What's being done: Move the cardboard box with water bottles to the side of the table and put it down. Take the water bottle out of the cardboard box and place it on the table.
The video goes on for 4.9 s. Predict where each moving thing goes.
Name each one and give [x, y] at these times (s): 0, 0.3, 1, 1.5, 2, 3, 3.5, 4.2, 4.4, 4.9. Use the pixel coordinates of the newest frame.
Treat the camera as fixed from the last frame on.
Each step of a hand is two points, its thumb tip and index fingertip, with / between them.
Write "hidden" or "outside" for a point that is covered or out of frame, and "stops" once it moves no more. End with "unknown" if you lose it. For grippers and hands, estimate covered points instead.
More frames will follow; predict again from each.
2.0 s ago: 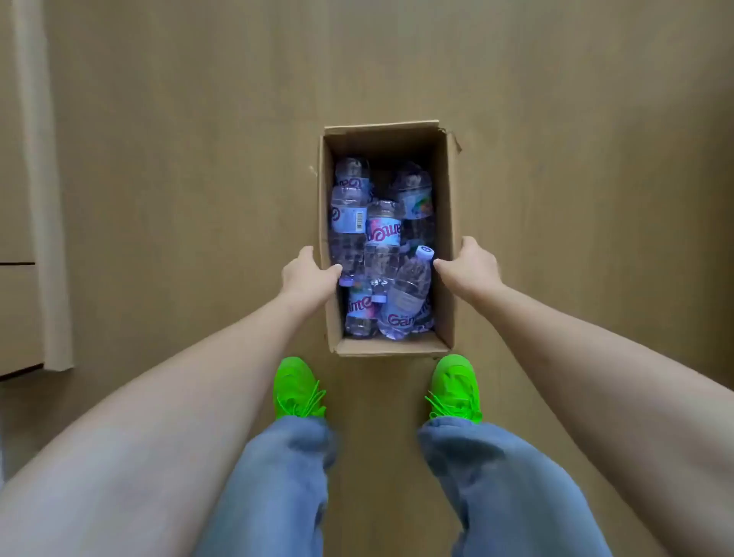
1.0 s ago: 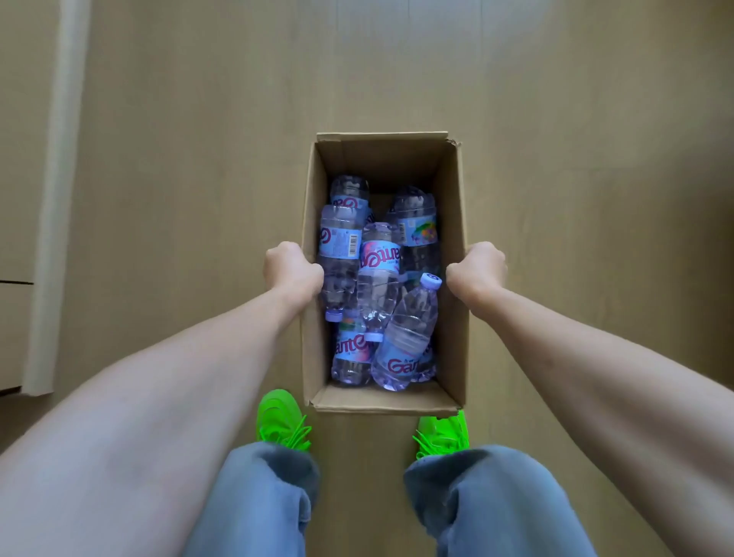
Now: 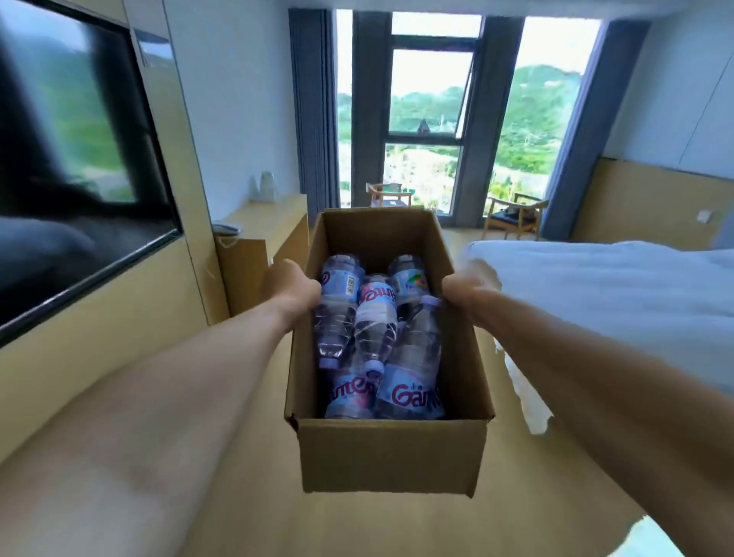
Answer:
open cardboard box: [387, 350] [360, 276] [348, 220] [341, 196] [346, 181] [336, 197] [334, 233] [329, 257] [330, 253] [329, 250]
left hand: [307, 287]/[301, 288] [305, 216]/[302, 217] [313, 195]/[313, 195] [318, 177]/[318, 177] [326, 166]/[326, 167] [320, 198]/[320, 196] [322, 240]/[321, 240] [330, 266]/[328, 268] [327, 261]/[321, 262] [332, 258]/[330, 257]
right hand: [448, 287]/[454, 289] [414, 233]/[417, 233] [375, 198]/[377, 198] [363, 184]/[364, 183] [362, 171]/[364, 170] [349, 199]/[349, 200] [341, 235]/[341, 235] [333, 255]/[332, 255] [334, 253]/[333, 253] [340, 257]/[344, 256]

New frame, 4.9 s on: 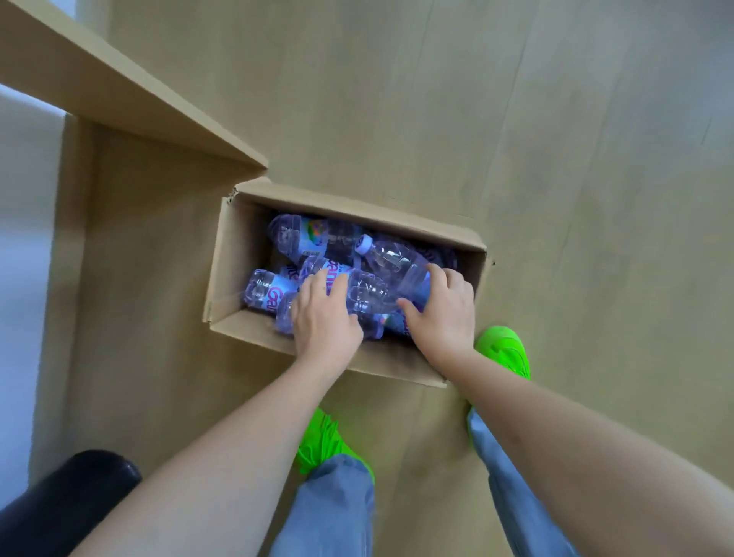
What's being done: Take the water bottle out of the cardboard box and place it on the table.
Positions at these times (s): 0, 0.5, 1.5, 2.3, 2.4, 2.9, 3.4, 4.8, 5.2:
left hand: [351, 314]/[340, 272] [349, 307]/[357, 267] unknown
right hand: [403, 300]/[430, 267] [404, 293]/[413, 251] unknown

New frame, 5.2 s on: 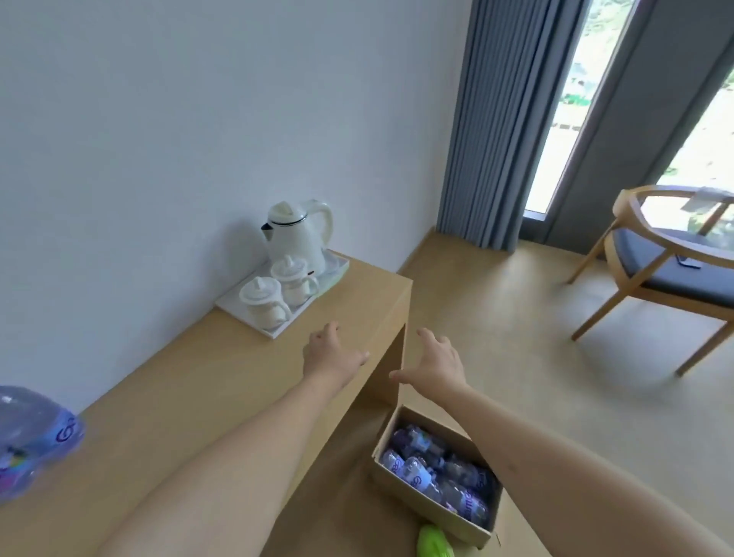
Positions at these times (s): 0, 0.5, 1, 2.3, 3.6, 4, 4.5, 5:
clear water bottle: [422, 479] [422, 479] [422, 479] [446, 427] [158, 387] outside [2, 492] [2, 480]
clear water bottle: [464, 502] [464, 502] [464, 502] [478, 440] [271, 353] [136, 428] [103, 396] [70, 378]
left hand: [368, 350]/[337, 325] [472, 360]/[455, 337] [443, 438]/[441, 419] [441, 440]/[433, 418] [177, 400]/[127, 375] outside [16, 485]/outside [16, 480]/outside
right hand: [388, 373]/[419, 330] [493, 385]/[516, 368] [467, 461]/[485, 454] [475, 457]/[491, 449] [253, 381]/[278, 335] [114, 467]/[142, 405] [93, 418]/[108, 380] [59, 398]/[77, 368]

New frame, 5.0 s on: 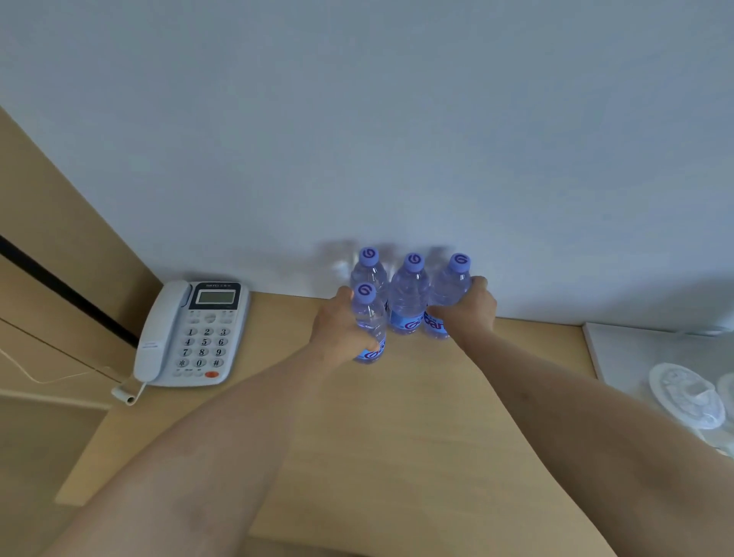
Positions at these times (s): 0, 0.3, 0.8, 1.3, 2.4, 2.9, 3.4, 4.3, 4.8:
clear water bottle: [367, 323] [368, 324] [434, 339] [493, 324] [488, 299] stops
left hand: [376, 343]/[359, 306] [381, 346]/[359, 308] [448, 351]/[427, 324] [411, 333]/[398, 334] [456, 381]/[452, 351] outside outside outside outside
right hand: [432, 306]/[457, 292] [434, 322]/[466, 303] [422, 379]/[441, 332] [474, 342]/[493, 334] [516, 416]/[566, 359] outside outside outside outside

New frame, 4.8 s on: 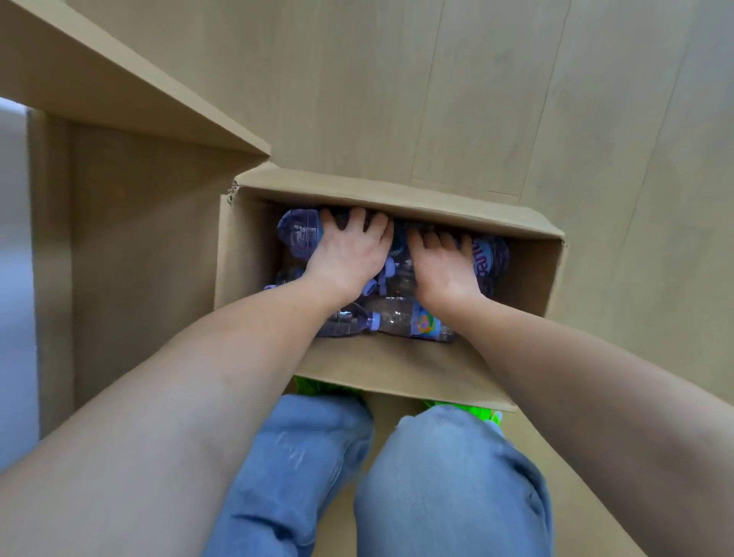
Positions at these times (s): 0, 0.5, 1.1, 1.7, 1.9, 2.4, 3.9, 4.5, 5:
clear water bottle: [338, 234] [386, 259] hidden hidden hidden hidden hidden hidden hidden
clear water bottle: [459, 250] [469, 296] hidden hidden hidden hidden hidden hidden hidden
left hand: [345, 263]/[372, 221] [361, 317]/[361, 255] unknown
right hand: [424, 284]/[415, 230] [455, 326]/[471, 291] unknown

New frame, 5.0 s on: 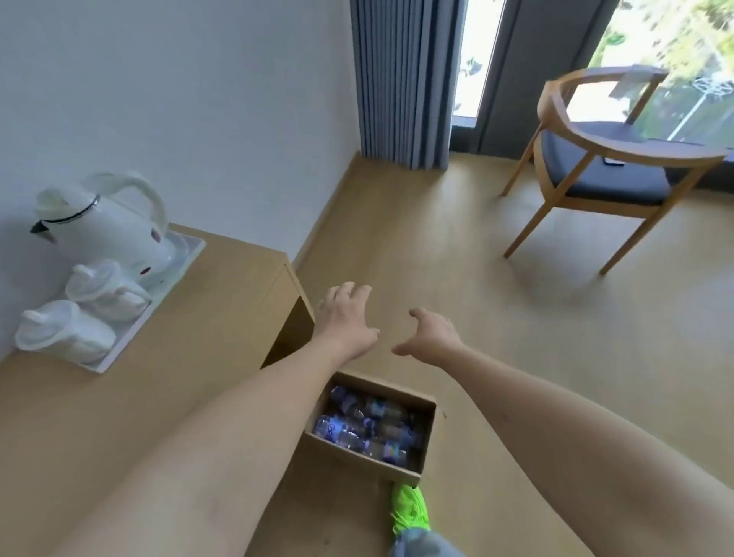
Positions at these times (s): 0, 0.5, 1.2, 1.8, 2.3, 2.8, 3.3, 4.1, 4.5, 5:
clear water bottle: [349, 404] [349, 404] [350, 406] [352, 407] [353, 409] [359, 395] [328, 300] outside outside outside
clear water bottle: [396, 433] [396, 433] [396, 433] [394, 431] [393, 436] [394, 411] [364, 284] outside outside outside
left hand: [379, 326]/[367, 285] [375, 399]/[372, 375] [362, 430]/[373, 414] [357, 412]/[368, 405] [360, 416]/[367, 408] [361, 385]/[357, 376] [326, 282]/[312, 273] outside outside outside
right hand: [389, 350]/[410, 310] [396, 417]/[412, 412] [400, 439]/[406, 425] [401, 437]/[404, 426] [396, 450]/[404, 436] [391, 427]/[404, 413] [358, 310]/[370, 286] outside outside outside

